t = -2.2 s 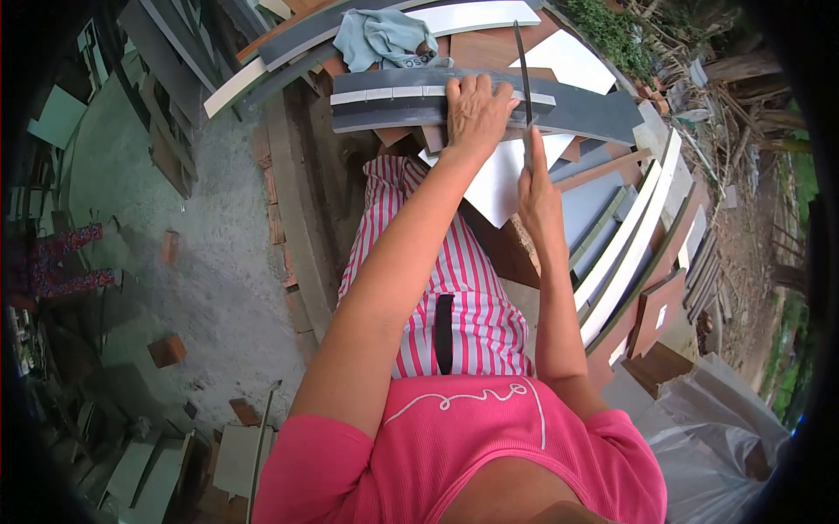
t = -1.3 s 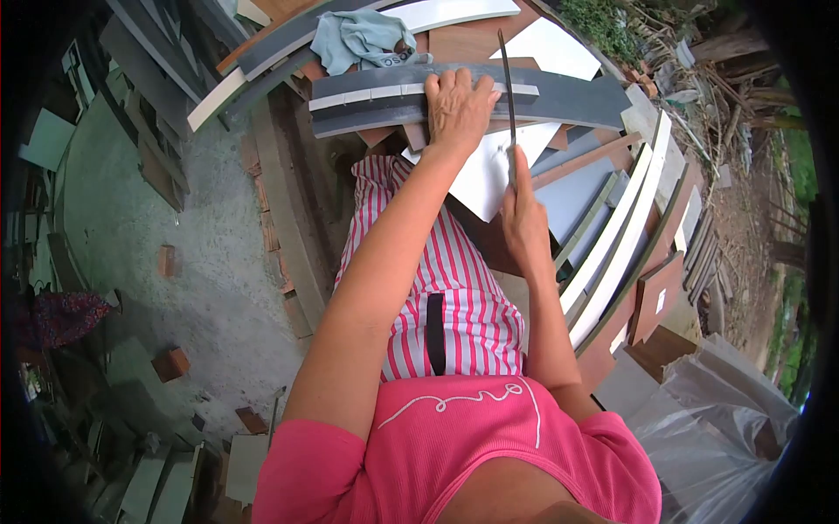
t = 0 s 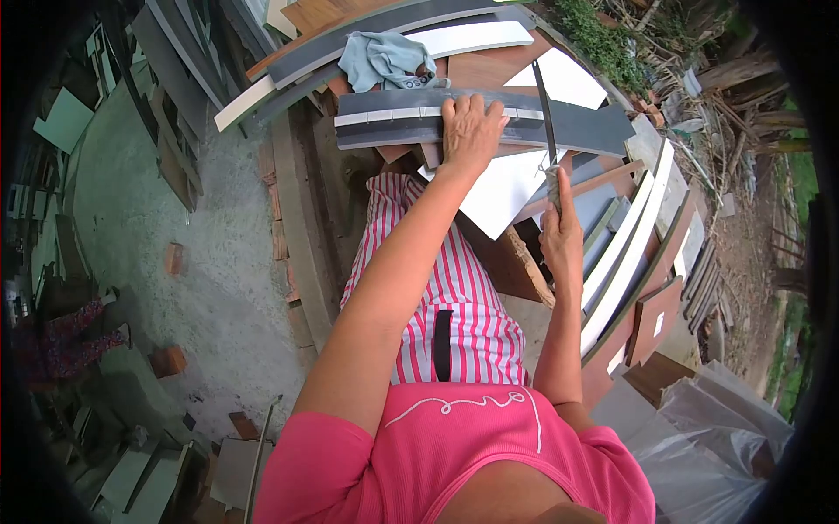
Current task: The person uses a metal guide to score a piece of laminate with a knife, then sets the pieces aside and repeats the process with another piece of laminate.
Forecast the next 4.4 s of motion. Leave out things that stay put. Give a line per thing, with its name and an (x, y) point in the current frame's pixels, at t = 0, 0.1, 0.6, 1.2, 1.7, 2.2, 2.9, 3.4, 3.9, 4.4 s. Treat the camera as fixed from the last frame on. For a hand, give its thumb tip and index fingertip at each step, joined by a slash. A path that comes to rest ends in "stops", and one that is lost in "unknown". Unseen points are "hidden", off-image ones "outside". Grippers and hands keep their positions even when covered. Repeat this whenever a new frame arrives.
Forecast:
hacksaw blade with wrapped handle: (551, 134) (549, 133) (542, 133) (543, 121) (527, 128) (525, 138) (524, 152) (523, 154) (514, 108) (511, 98)
narrow white-edged notched laminate strip: (440, 113) (441, 113) (445, 105) (455, 109) (463, 116) (462, 115) (457, 115) stops
left hand: (505, 120)/(497, 111) (505, 120)/(497, 110) (490, 89)/(483, 76) (479, 121)/(463, 107) (489, 123)/(473, 112) stops
right hand: (553, 206)/(564, 170) (553, 207)/(562, 170) (548, 206)/(556, 169) (540, 202)/(551, 163) (531, 204)/(539, 165) (527, 217)/(538, 176) (526, 228)/(533, 190) (526, 226)/(537, 189) (521, 183)/(530, 144) (521, 169)/(527, 132)

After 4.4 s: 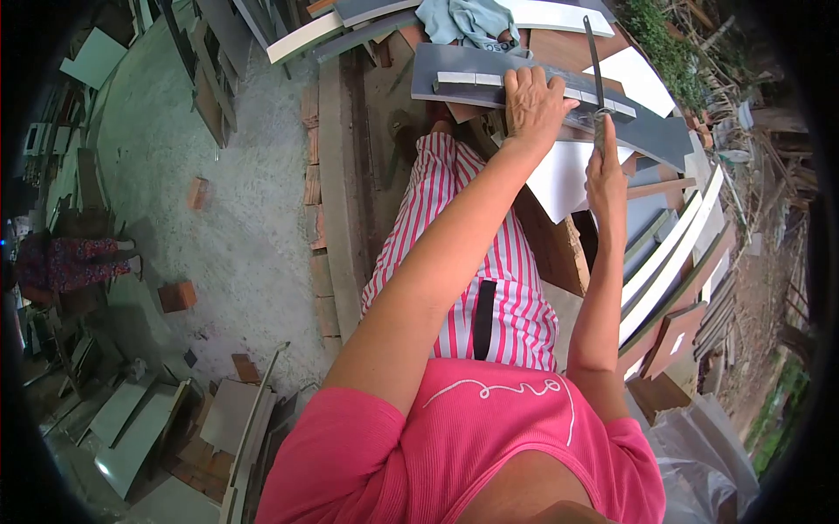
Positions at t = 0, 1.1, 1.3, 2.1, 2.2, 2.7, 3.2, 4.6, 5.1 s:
hacksaw blade with wrapped handle: (599, 86) (602, 105) (598, 79) (597, 134) (597, 155) (598, 136) (597, 158) stops
right hand: (597, 159)/(608, 124) (595, 179)/(609, 145) (594, 152)/(607, 119) (585, 207)/(601, 174) (582, 230)/(599, 197) (584, 210)/(603, 176) (582, 242)/(598, 208) (579, 239)/(600, 206) (586, 243)/(605, 206)

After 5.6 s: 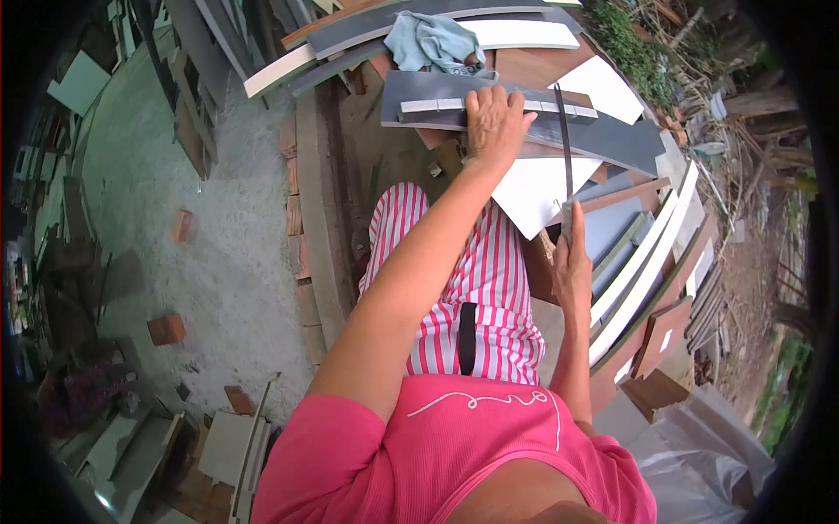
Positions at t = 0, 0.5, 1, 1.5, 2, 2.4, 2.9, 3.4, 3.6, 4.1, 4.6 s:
hacksaw blade with wrapped handle: (568, 159) (570, 133) (575, 138) (565, 141) (562, 163) (555, 114) (551, 99) (559, 145) (552, 101) (557, 145) (555, 123)
narrow white-edged notched laminate strip: (501, 105) (506, 111) (518, 109) stops
left hand: (532, 114)/(515, 104) (535, 125)/(521, 113) (545, 123)/(533, 108) stops
right hand: (560, 239)/(578, 202) (568, 209)/(579, 173) (575, 220)/(586, 184) (567, 215)/(578, 180) (558, 237)/(571, 201) (557, 189)/(567, 155) (556, 173)/(565, 139) (557, 224)/(569, 188) (556, 173)/(564, 139) (555, 226)/(566, 189) (554, 200)/(564, 163)

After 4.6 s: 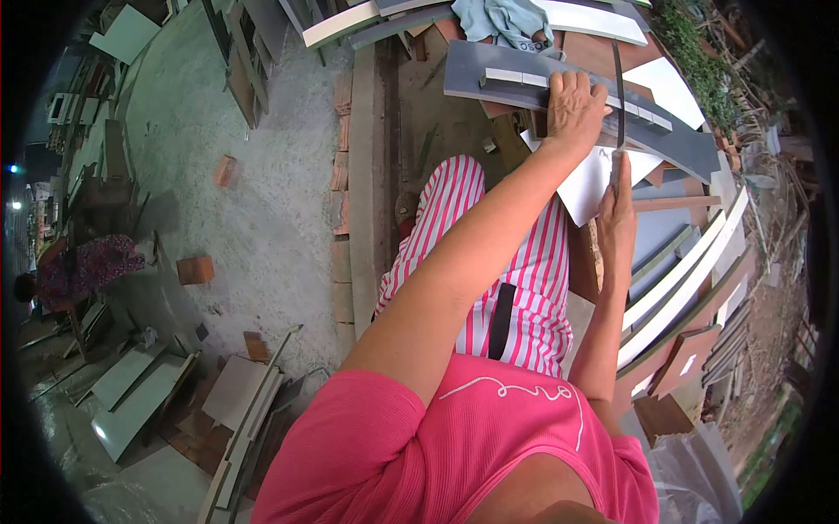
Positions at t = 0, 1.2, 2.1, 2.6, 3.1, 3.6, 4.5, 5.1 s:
hacksaw blade with wrapped handle: (621, 113) (621, 92) (621, 144) (623, 98) (622, 135) (620, 156) (622, 156) (731, 120)
right hand: (611, 191)/(625, 155) (615, 170)/(627, 137) (603, 222)/(622, 190) (613, 175)/(628, 140) (610, 214)/(626, 180) (604, 235)/(621, 203) (607, 233)/(625, 204) (676, 195)/(709, 169)

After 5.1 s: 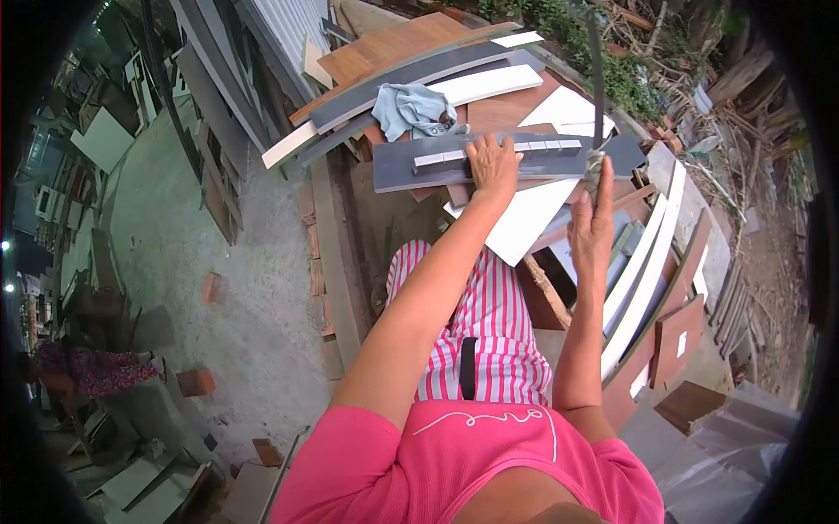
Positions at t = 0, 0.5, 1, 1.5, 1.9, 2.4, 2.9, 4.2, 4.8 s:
hacksaw blade with wrapped handle: (599, 111) (532, 169) (530, 169) (516, 136) (530, 195) (510, 132) (515, 139) (531, 191) (530, 193)
left hand: (518, 156)/(505, 145) (483, 157)/(477, 142) (494, 158)/(485, 143) (499, 157)/(485, 149) stops
right hand: (575, 202)/(596, 165) (545, 247)/(552, 211) (541, 245)/(549, 209) (532, 203)/(535, 171) (541, 264)/(547, 227) (531, 200)/(531, 168) (533, 204)/(535, 169) (541, 261)/(549, 224) (538, 261)/(545, 229)

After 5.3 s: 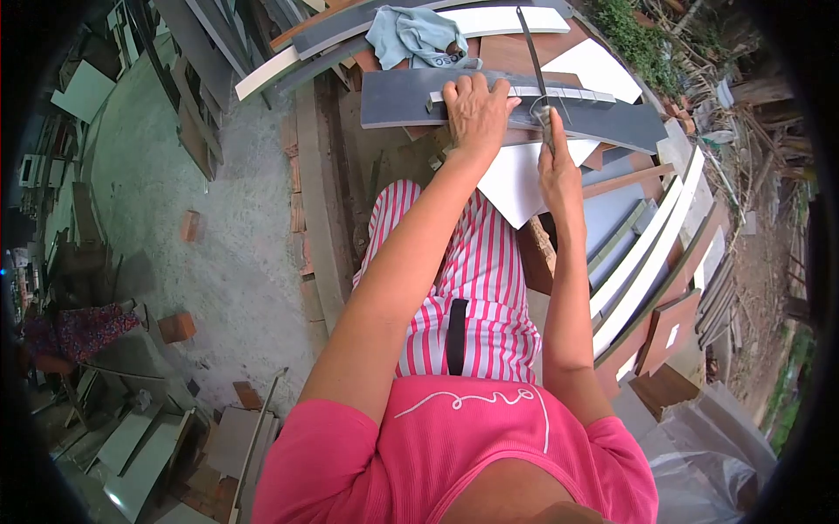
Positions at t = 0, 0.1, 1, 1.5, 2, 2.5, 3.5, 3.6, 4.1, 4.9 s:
hacksaw blade with wrapped handle: (540, 79) (545, 104) (548, 154) (538, 84) (550, 156) (533, 80) (541, 118) (539, 118) (528, 77) (525, 70)
right hand: (546, 154)/(555, 116) (547, 187)/(557, 150) (545, 234)/(559, 199) (550, 157)/(557, 118) (548, 239)/(562, 203) (544, 156)/(551, 119) (551, 200)/(561, 160) (550, 200)/(560, 160) (537, 149)/(545, 115) (536, 143)/(543, 105)

